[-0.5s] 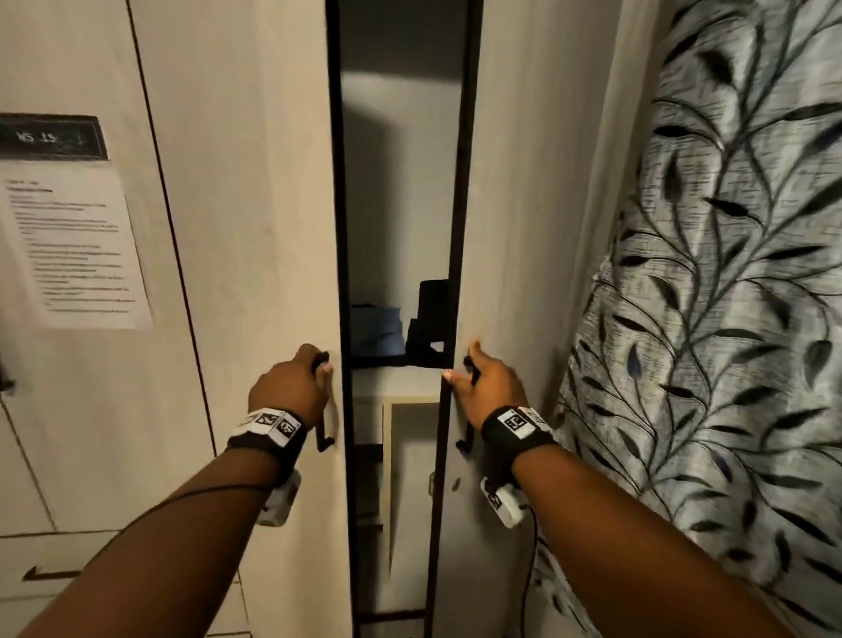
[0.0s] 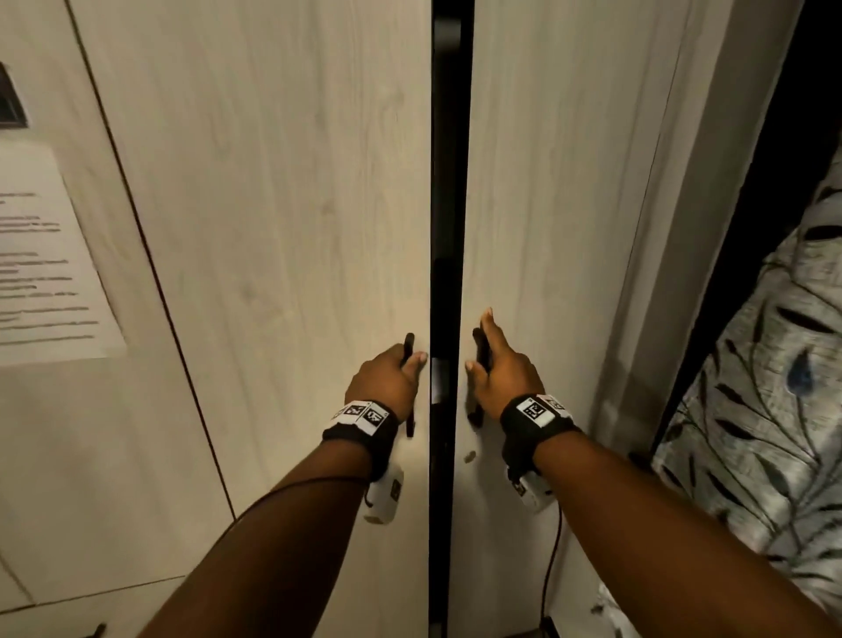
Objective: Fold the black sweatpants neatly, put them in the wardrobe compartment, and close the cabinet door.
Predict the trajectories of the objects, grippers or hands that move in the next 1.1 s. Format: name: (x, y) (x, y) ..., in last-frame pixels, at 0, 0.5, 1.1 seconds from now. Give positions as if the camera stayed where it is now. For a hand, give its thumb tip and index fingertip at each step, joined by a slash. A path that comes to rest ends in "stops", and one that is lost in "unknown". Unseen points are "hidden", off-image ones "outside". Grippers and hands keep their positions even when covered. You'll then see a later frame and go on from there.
light wood wardrobe door with keyhole: (542, 289) (522, 298) (522, 292)
right hand: (470, 360)/(490, 306) (444, 347)/(466, 294) (431, 347)/(448, 305)

